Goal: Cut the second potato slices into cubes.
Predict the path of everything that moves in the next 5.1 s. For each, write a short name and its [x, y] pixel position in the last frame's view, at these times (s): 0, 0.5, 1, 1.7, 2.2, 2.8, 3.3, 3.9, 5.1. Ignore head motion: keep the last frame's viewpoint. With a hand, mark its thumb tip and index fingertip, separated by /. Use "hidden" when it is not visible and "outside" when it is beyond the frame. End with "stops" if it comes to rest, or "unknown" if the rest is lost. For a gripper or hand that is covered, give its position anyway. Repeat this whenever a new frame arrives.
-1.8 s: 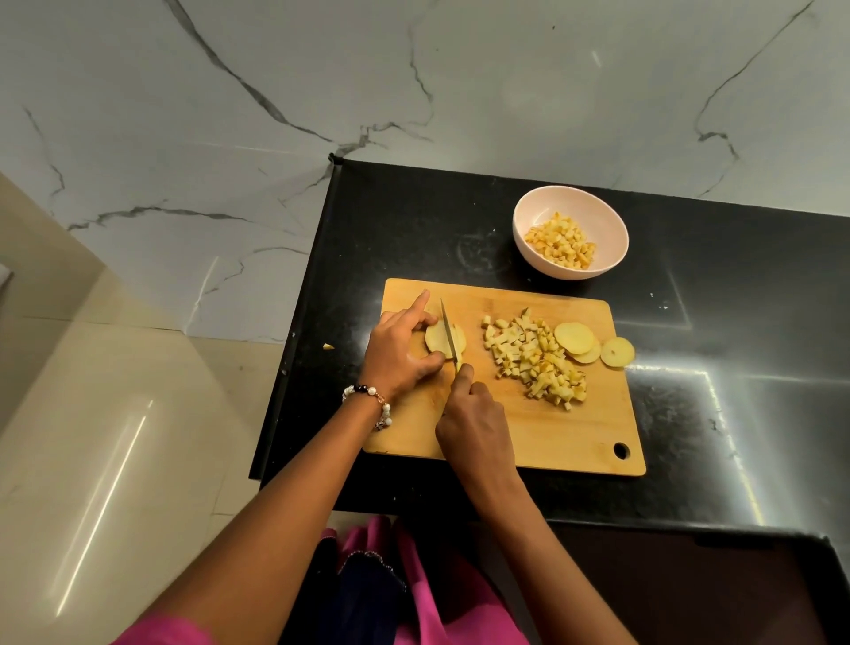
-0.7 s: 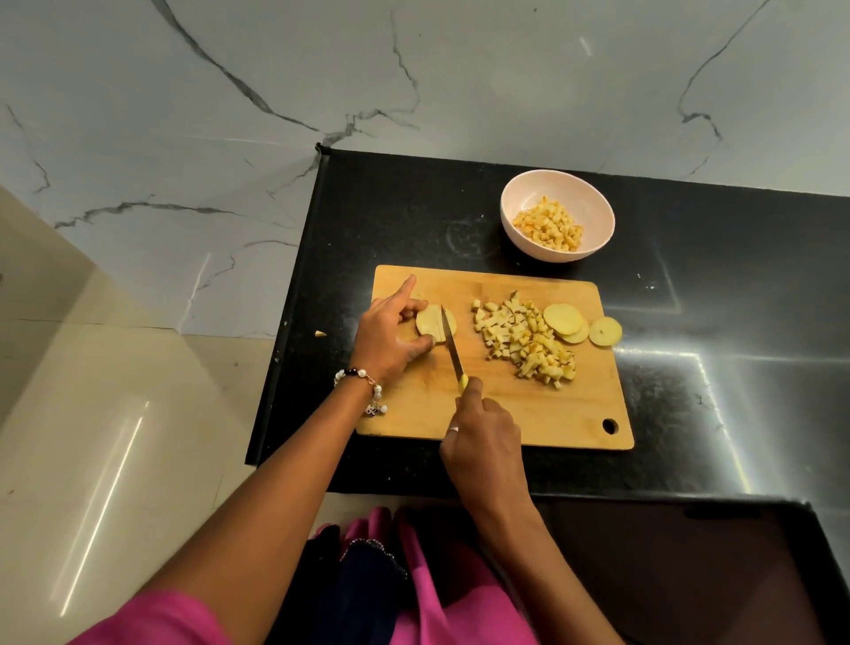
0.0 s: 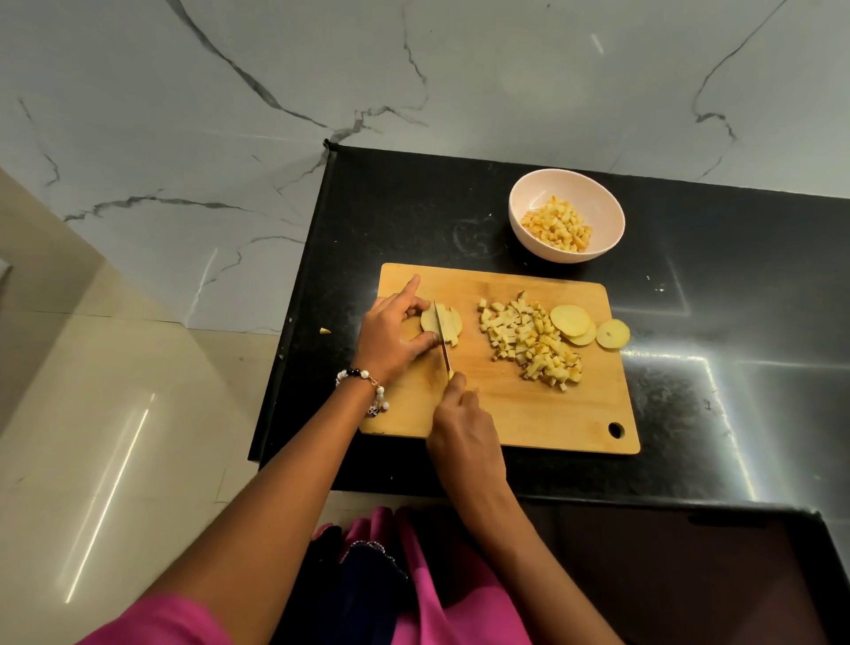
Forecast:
yellow-handled knife: [446, 359] [447, 344] [456, 377] [472, 369] [448, 345] [447, 385] [444, 346] [436, 333] [504, 357]
left hand: [437, 332]/[415, 273] [433, 334]/[406, 277] [428, 330]/[415, 266] [418, 331]/[405, 263] [428, 331]/[388, 266] [432, 324]/[386, 267] [429, 327]/[392, 274] [426, 325]/[396, 276] [462, 336]/[431, 286]
right hand: [463, 432]/[465, 391] [460, 383]/[467, 341] [462, 413]/[478, 368] [478, 394]/[488, 365] [455, 377]/[465, 337] [458, 482]/[465, 428] [454, 385]/[458, 345] [446, 369]/[452, 325] [513, 379]/[504, 379]

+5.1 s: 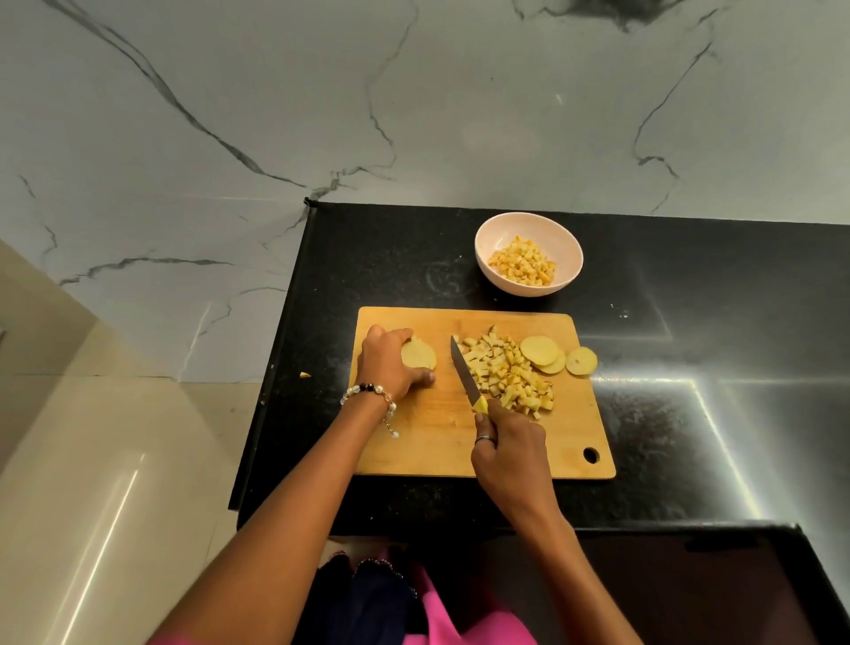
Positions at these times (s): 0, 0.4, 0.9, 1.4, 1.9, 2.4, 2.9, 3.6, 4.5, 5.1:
yellow-handled knife: [473, 390] [478, 381] [472, 381] [457, 388] [457, 371] [453, 376] [432, 372] [450, 385] [430, 394] [426, 376]
left hand: [437, 372]/[406, 326] [447, 357]/[410, 329] [429, 377]/[435, 342] [427, 381]/[397, 339] [422, 378]/[407, 330] [422, 375]/[411, 333] stops
right hand: [482, 410]/[475, 411] [488, 403]/[480, 405] [482, 400]/[479, 414] [467, 418]/[468, 378] [467, 394]/[469, 357] [463, 409]/[467, 376] [446, 421]/[446, 399] [455, 444]/[464, 405] [440, 476]/[449, 426] [433, 441]/[437, 412]

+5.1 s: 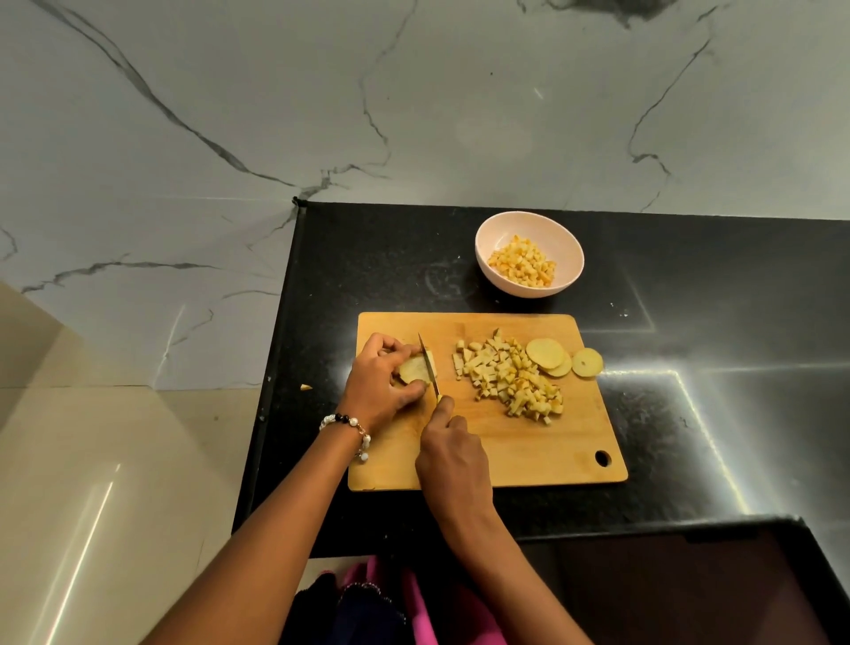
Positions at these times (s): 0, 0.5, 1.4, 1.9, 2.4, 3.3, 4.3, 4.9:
yellow-handled knife: [436, 386] [443, 391] [430, 398] [455, 399] [428, 393] [423, 399] [413, 388] [423, 400]
left hand: [428, 381]/[419, 344] [420, 384]/[413, 338] [416, 381]/[414, 344] [418, 381]/[414, 344] [413, 380]/[408, 345] [414, 376]/[405, 342] [408, 375]/[398, 349] [411, 374]/[398, 349]
right hand: [447, 453]/[447, 422] [456, 431]/[463, 383] [442, 493]/[448, 434] [470, 448]/[478, 399] [439, 446]/[446, 409] [430, 494]/[441, 437] [423, 443]/[426, 418] [437, 493]/[445, 438]

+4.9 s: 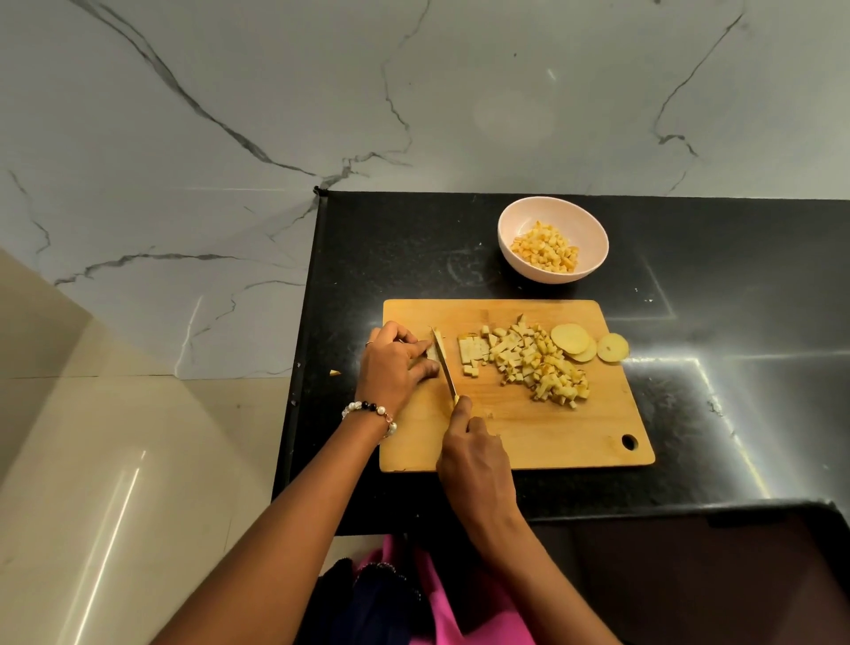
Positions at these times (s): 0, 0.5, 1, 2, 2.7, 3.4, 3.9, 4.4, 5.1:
yellow-handled knife: [450, 384] [441, 397] [466, 379] [564, 384] [574, 360] [647, 333] [633, 332] [534, 351] [463, 399]
round potato slices: [434, 352] [430, 356] [467, 349] hidden hidden hidden hidden hidden hidden
round potato slices: [570, 338] [570, 338] [570, 338] [570, 338] [570, 338] [582, 340] [580, 308] [434, 353] [432, 368]
left hand: [437, 359]/[424, 335] [393, 344]/[407, 326] [387, 350]/[401, 330] [450, 368]/[484, 341] [497, 352]/[495, 348] [588, 348]/[576, 316] [597, 306]/[580, 281] [423, 353]/[425, 339] [445, 384]/[426, 340]
right hand: [465, 474]/[472, 421] [448, 447]/[456, 412] [478, 424]/[487, 375] [594, 424]/[579, 387] [593, 390]/[590, 357] [661, 356]/[660, 341] [650, 357]/[647, 343] [550, 372]/[547, 356] [471, 454]/[479, 412]

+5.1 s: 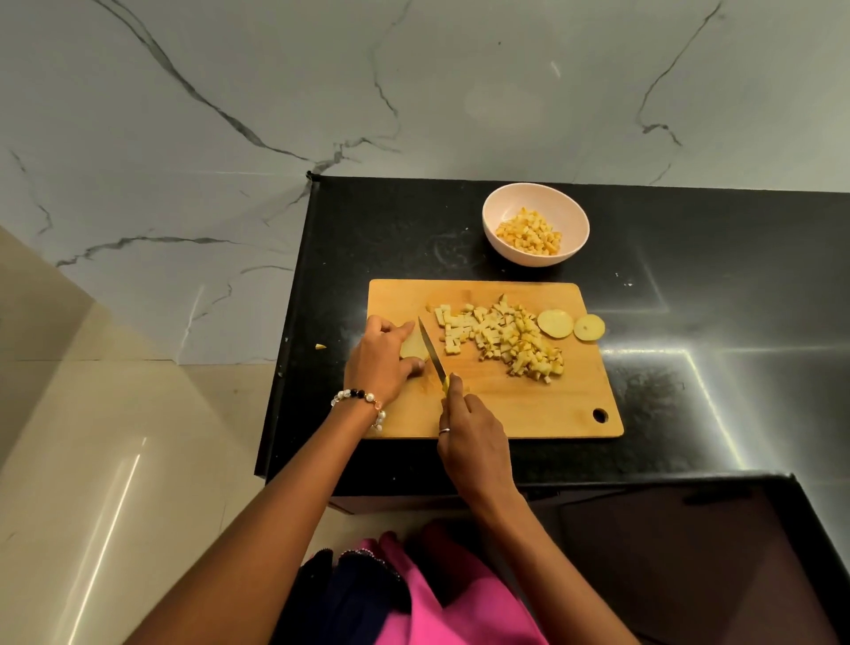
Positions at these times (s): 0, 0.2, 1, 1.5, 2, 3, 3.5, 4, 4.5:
yellow-handled knife: [441, 371] [433, 365] [432, 366] [439, 394] [422, 358] [416, 365] [419, 369] [408, 365] [471, 376]
left hand: [425, 358]/[409, 316] [424, 356]/[407, 315] [419, 356]/[405, 316] [420, 357]/[404, 317] [415, 357]/[405, 322] [406, 353]/[396, 327] [396, 351]/[383, 326] [399, 348]/[389, 336] [435, 342]/[397, 331]
right hand: [447, 423]/[456, 384] [448, 440]/[453, 387] [441, 405]/[447, 366] [449, 467]/[458, 420] [436, 411]/[440, 369] [435, 436]/[437, 385] [425, 420]/[433, 383] [429, 435]/[433, 384] [476, 400]/[480, 371]

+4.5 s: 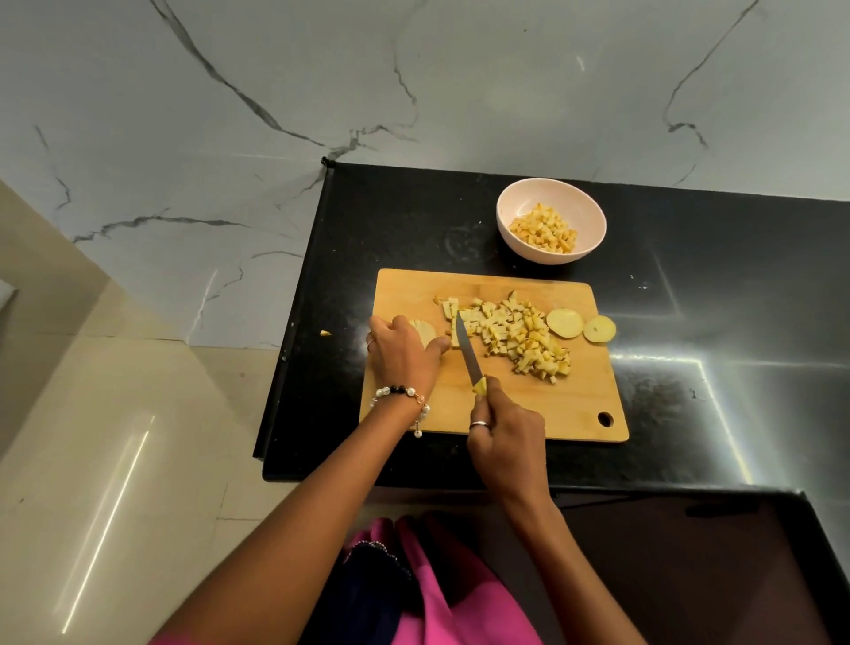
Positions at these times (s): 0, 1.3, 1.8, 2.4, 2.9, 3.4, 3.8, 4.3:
yellow-handled knife: [474, 371] [457, 352] [457, 355] [445, 349] [450, 354] [442, 354] [440, 354] [443, 370]
left hand: [440, 335]/[402, 322] [432, 341]/[410, 304] [427, 337]/[418, 301] [434, 338]/[424, 307] [431, 340]/[421, 307] [427, 341]/[416, 303] stops
right hand: [479, 395]/[484, 367] [465, 381]/[469, 347] [463, 393]/[469, 362] [456, 416]/[461, 371] [469, 434]/[471, 379] [448, 412]/[456, 370] [450, 419]/[458, 374] [459, 465]/[462, 403]

